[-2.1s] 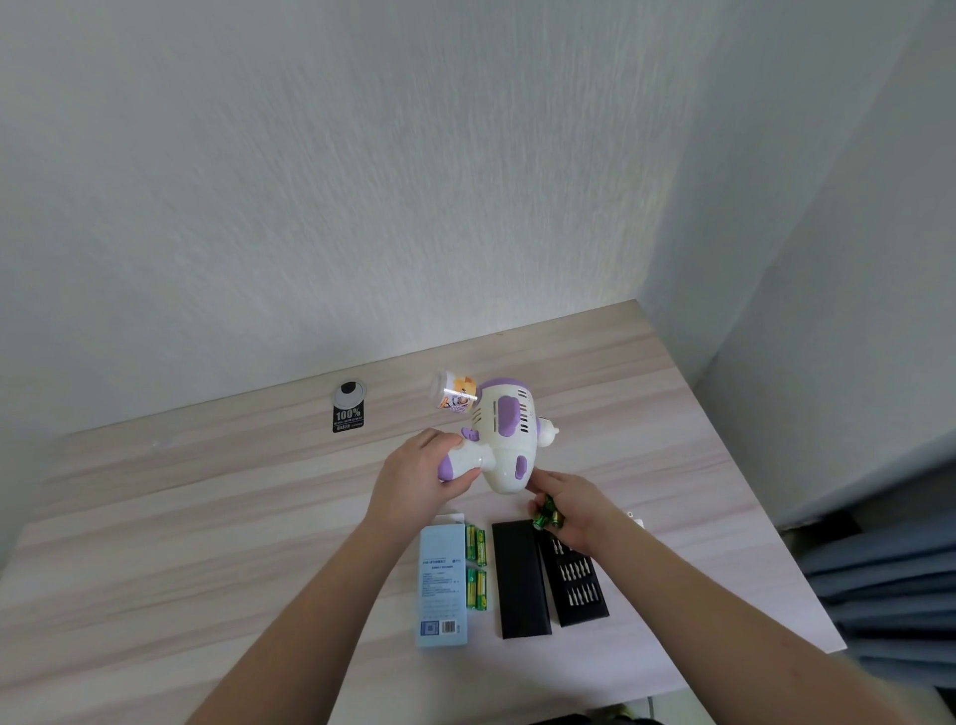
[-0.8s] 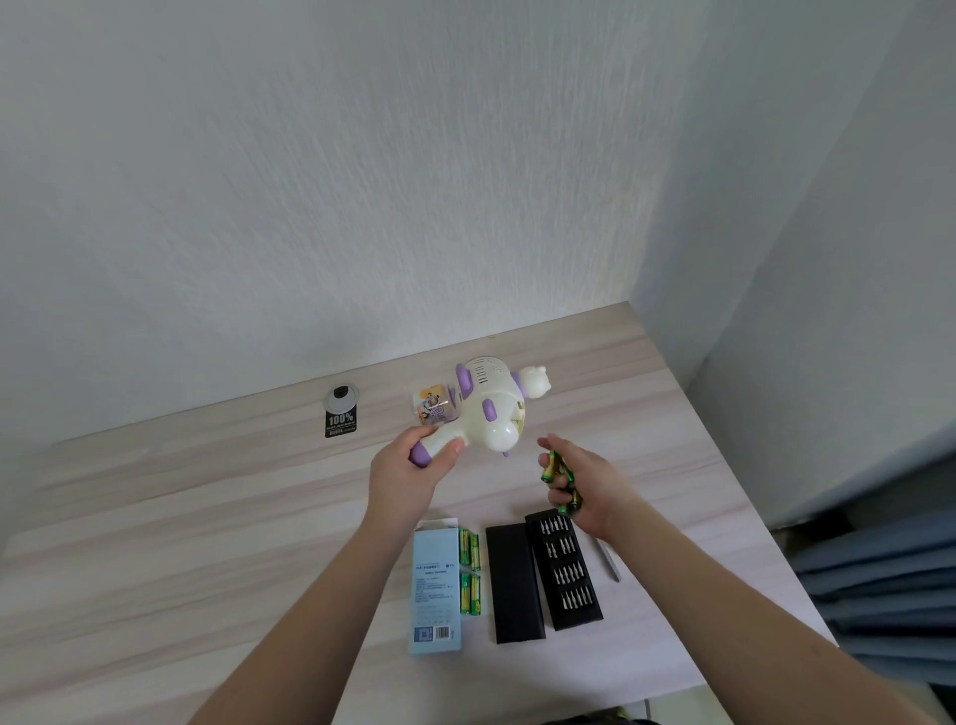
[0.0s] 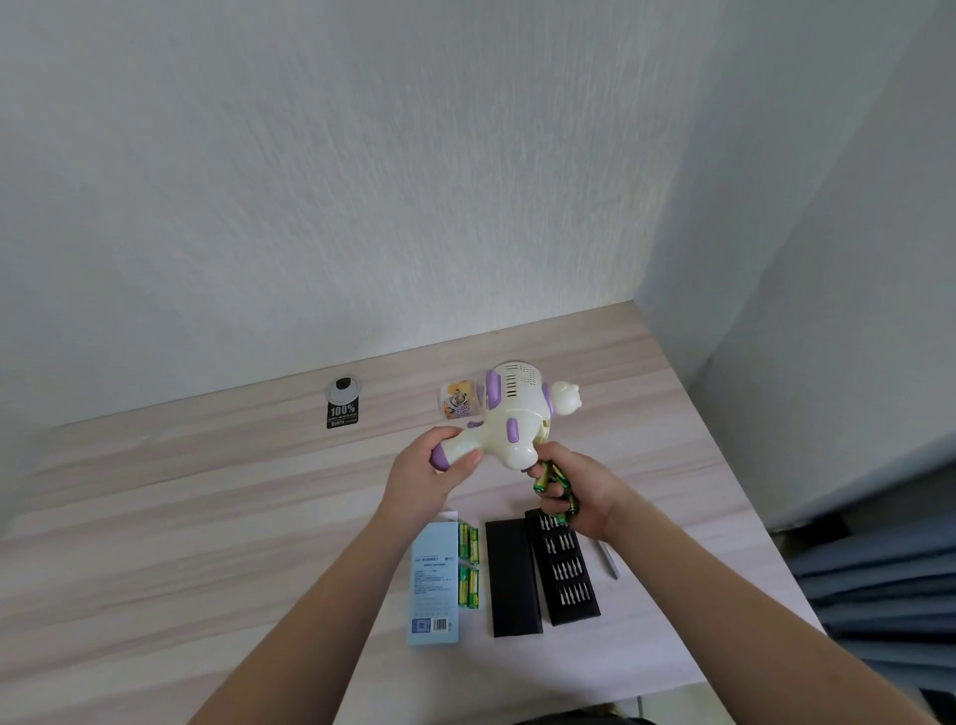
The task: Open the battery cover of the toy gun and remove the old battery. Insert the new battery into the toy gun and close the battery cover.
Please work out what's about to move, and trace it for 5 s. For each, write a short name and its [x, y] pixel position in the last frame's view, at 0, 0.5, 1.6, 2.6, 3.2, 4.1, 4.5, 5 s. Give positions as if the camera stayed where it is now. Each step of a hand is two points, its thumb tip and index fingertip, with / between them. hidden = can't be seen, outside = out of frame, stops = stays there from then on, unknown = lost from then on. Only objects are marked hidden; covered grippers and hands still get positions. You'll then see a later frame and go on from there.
white and purple toy gun: [512, 411] [532, 425] [500, 423] stops
light blue cardboard box: [435, 582] [435, 582] [435, 582] [418, 574] [382, 575] [426, 525] [474, 531] [428, 529]
bunch of green and yellow batteries: [557, 489] [559, 481] [544, 461] [499, 533] [475, 533] [507, 429] [528, 423] [531, 462]
left hand: [477, 452]/[465, 434] [507, 453]/[489, 407] [503, 456]/[480, 409] [453, 589]/[401, 541] [413, 594]/[380, 549] [438, 528]/[421, 500] [482, 541]/[470, 520] [444, 539]/[429, 519]
right hand: [526, 453]/[533, 465] [547, 458]/[548, 478] [512, 446]/[534, 440] [490, 498]/[491, 508] [478, 521]/[478, 518] [494, 425]/[488, 417] [481, 420]/[480, 411] [515, 434]/[499, 434]

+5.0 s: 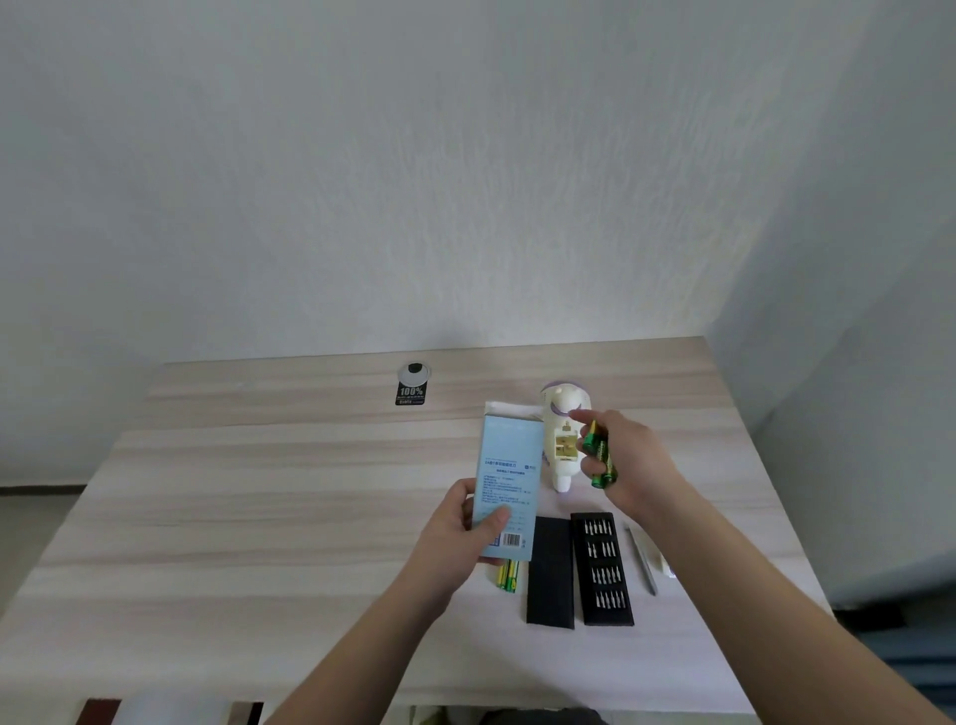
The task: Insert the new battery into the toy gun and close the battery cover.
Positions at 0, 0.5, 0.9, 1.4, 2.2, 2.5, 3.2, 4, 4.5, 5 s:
light blue cardboard box: [508, 483] [442, 470] [400, 465] [371, 468] [368, 451] [372, 458] [368, 460] [379, 474] stops
bunch of green and yellow batteries: [599, 453] [490, 398] [488, 419] [484, 444] [451, 404] [420, 395] [479, 434] [438, 408] [424, 400] hidden
left hand: [507, 507]/[495, 488] [456, 494]/[449, 480] [425, 493]/[422, 478] [397, 492]/[397, 478] [395, 480]/[398, 462] [400, 484]/[400, 468] [397, 486]/[401, 470] [405, 499]/[406, 484] [408, 495]/[412, 478] [406, 498]/[414, 480]
right hand: [588, 424]/[571, 423] [495, 390]/[500, 382] [446, 383]/[453, 379] [479, 432]/[476, 399] [468, 376]/[442, 397] [419, 395]/[428, 381] [473, 407]/[466, 379] [442, 390]/[440, 396] [432, 400]/[430, 382] [441, 384]/[438, 377]

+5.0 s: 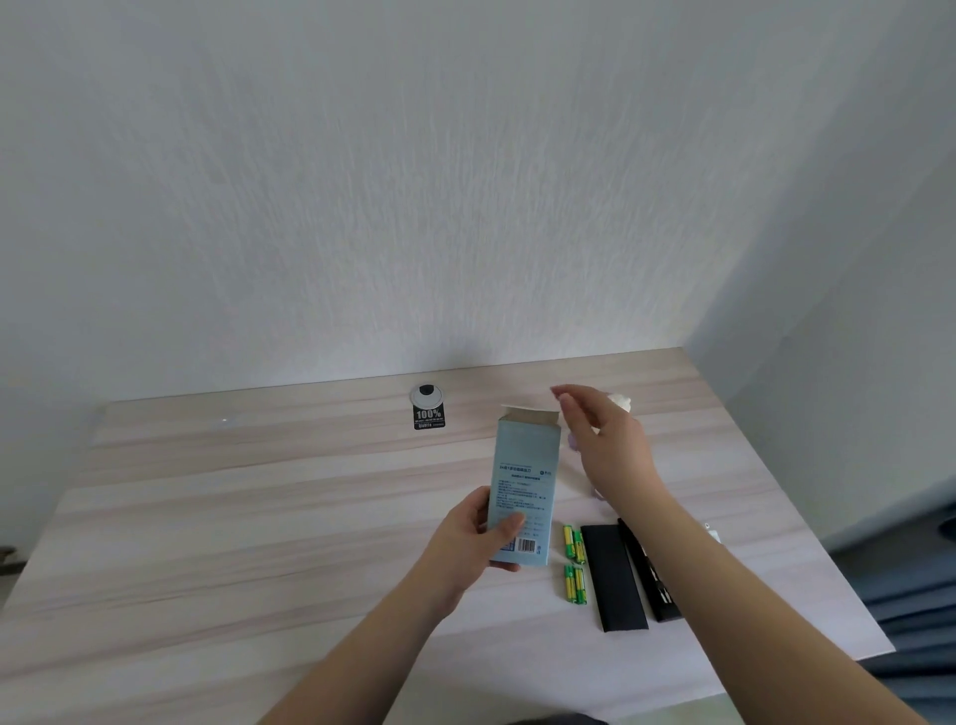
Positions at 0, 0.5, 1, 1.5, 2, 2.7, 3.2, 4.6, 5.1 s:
light blue cardboard box: [524, 489] [523, 505] [509, 509] [507, 523] [511, 552] [498, 576] [502, 578] [484, 552] [484, 552]
green and yellow AA battery: [569, 541] [569, 541] [569, 541] [569, 541] [569, 541] [569, 541] [569, 541] [605, 495] [649, 475]
green and yellow AA battery: [580, 546] [580, 546] [580, 546] [580, 546] [580, 546] [580, 546] [577, 539] [664, 496] [681, 479]
left hand: [521, 518]/[518, 499] [519, 532]/[514, 513] [504, 532]/[503, 515] [495, 540]/[496, 528] [505, 561]/[498, 556] [509, 578]/[500, 567] [531, 540]/[529, 521] [606, 496]/[597, 492] [650, 485]/[642, 470]
right hand: [565, 398]/[550, 392] [541, 426]/[537, 430] [529, 445]/[514, 439] [533, 469]/[523, 448] [581, 496]/[572, 487] [585, 543]/[583, 524] [572, 550]/[575, 523] [659, 502]/[660, 486] [676, 489]/[681, 473]

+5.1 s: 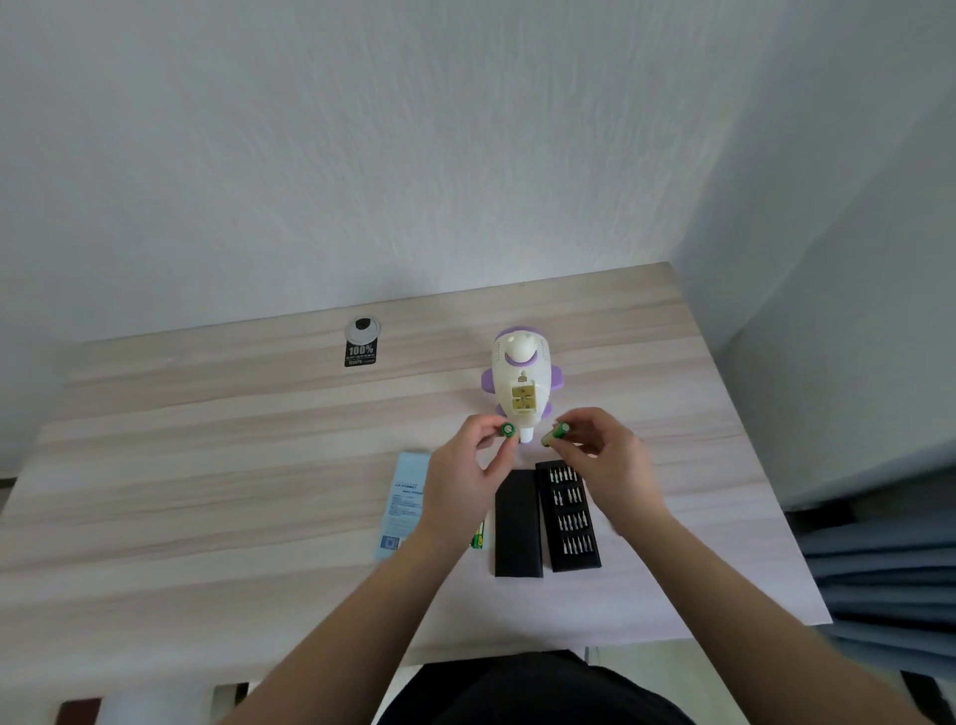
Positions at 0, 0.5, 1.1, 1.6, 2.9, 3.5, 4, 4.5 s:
green and yellow AA battery: [506, 431] [504, 388] [518, 389] stops
green and yellow AA battery: [556, 433] [550, 392] [537, 392] stops
left hand: [511, 441]/[505, 423] [501, 392]/[501, 378] [514, 398]/[513, 382] [514, 397]/[514, 385] [508, 413]/[513, 390] stops
right hand: [551, 444]/[558, 426] [552, 393]/[557, 381] [538, 399]/[539, 385] [534, 396]/[534, 383] [552, 424]/[534, 394] [539, 436]/[532, 389] [547, 421]/[540, 387] [533, 400]/[539, 392]

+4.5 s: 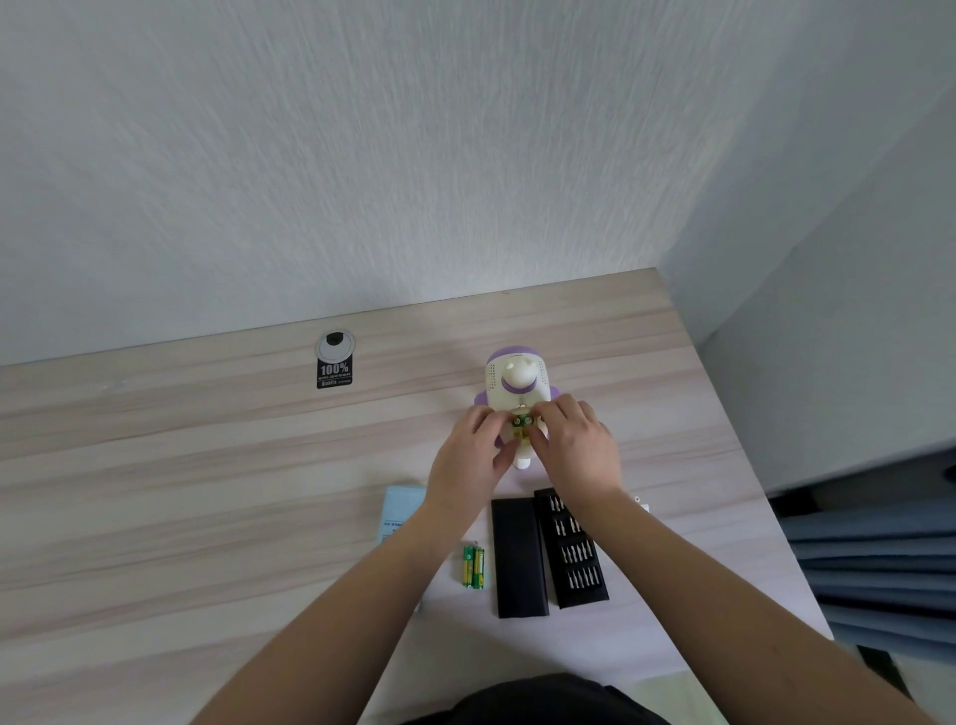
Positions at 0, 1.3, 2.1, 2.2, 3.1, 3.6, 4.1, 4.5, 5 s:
green and yellow AA battery: [468, 565] [468, 565] [468, 565] [468, 566] [438, 551] [464, 524] [489, 472] [517, 434] [520, 437]
green and yellow AA battery: [480, 568] [480, 568] [480, 568] [479, 568] [476, 573] [510, 515] [550, 478] [545, 431] [540, 435]
left hand: [511, 445]/[508, 424] [514, 444]/[512, 421] [463, 573]/[466, 526] [466, 575]/[470, 534] [447, 567]/[444, 521] [473, 522]/[475, 501] [487, 461]/[488, 448] [512, 432]/[512, 414] [513, 448]/[513, 432]
right hand: [535, 431]/[542, 422] [555, 440]/[549, 428] [480, 578]/[479, 532] [475, 583]/[477, 534] [488, 570]/[469, 554] [505, 526]/[510, 508] [548, 482]/[555, 467] [549, 439]/[555, 422] [543, 437]/[548, 428]

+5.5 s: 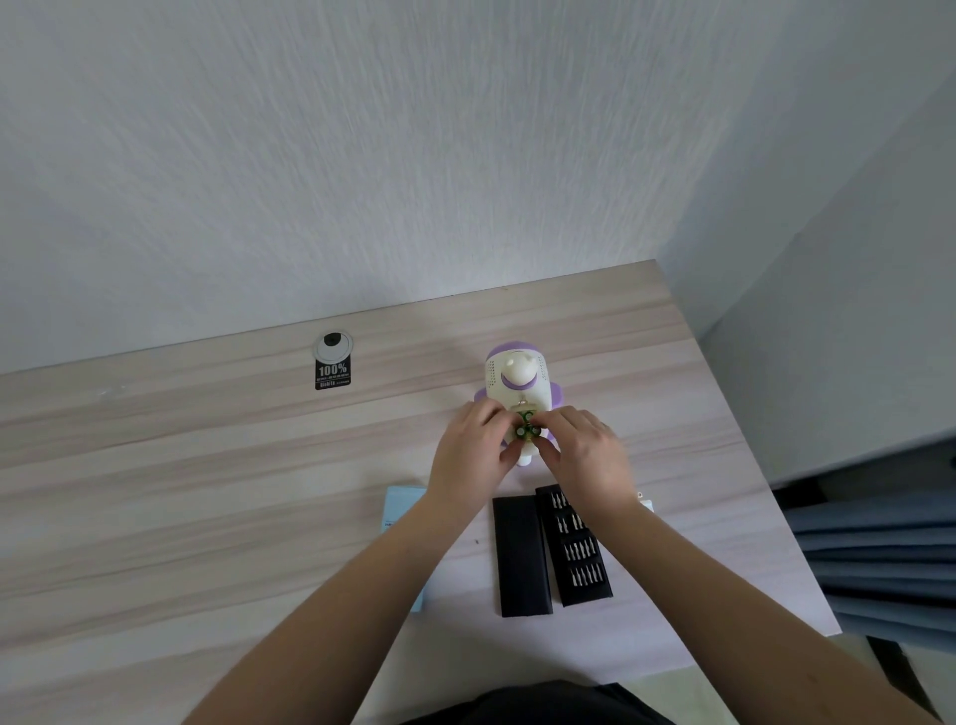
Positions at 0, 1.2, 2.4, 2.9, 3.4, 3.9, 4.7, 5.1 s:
white and purple toy gun: [518, 393] [515, 398] [534, 430] [537, 426] [538, 427] [532, 425] stops
green and yellow AA battery: [521, 431] [549, 458] [549, 458] [549, 458] [549, 458] hidden hidden hidden
small white and purple battery cover: [645, 505] [645, 505] [645, 505] [639, 510] [638, 480] [562, 422] [549, 428] [549, 430]
left hand: [517, 443]/[512, 430] [473, 447]/[485, 422] [534, 452]/[521, 386] [541, 452]/[521, 386] [541, 453]/[521, 389] [544, 453]/[522, 389] [545, 452]/[522, 388] [542, 432]/[534, 400]
right hand: [542, 443]/[538, 425] [528, 418]/[545, 385] [642, 479]/[647, 468] [643, 514]/[655, 509] [637, 488]/[652, 505] [565, 432]/[568, 419] [556, 460]/[564, 433] [555, 460]/[563, 441]

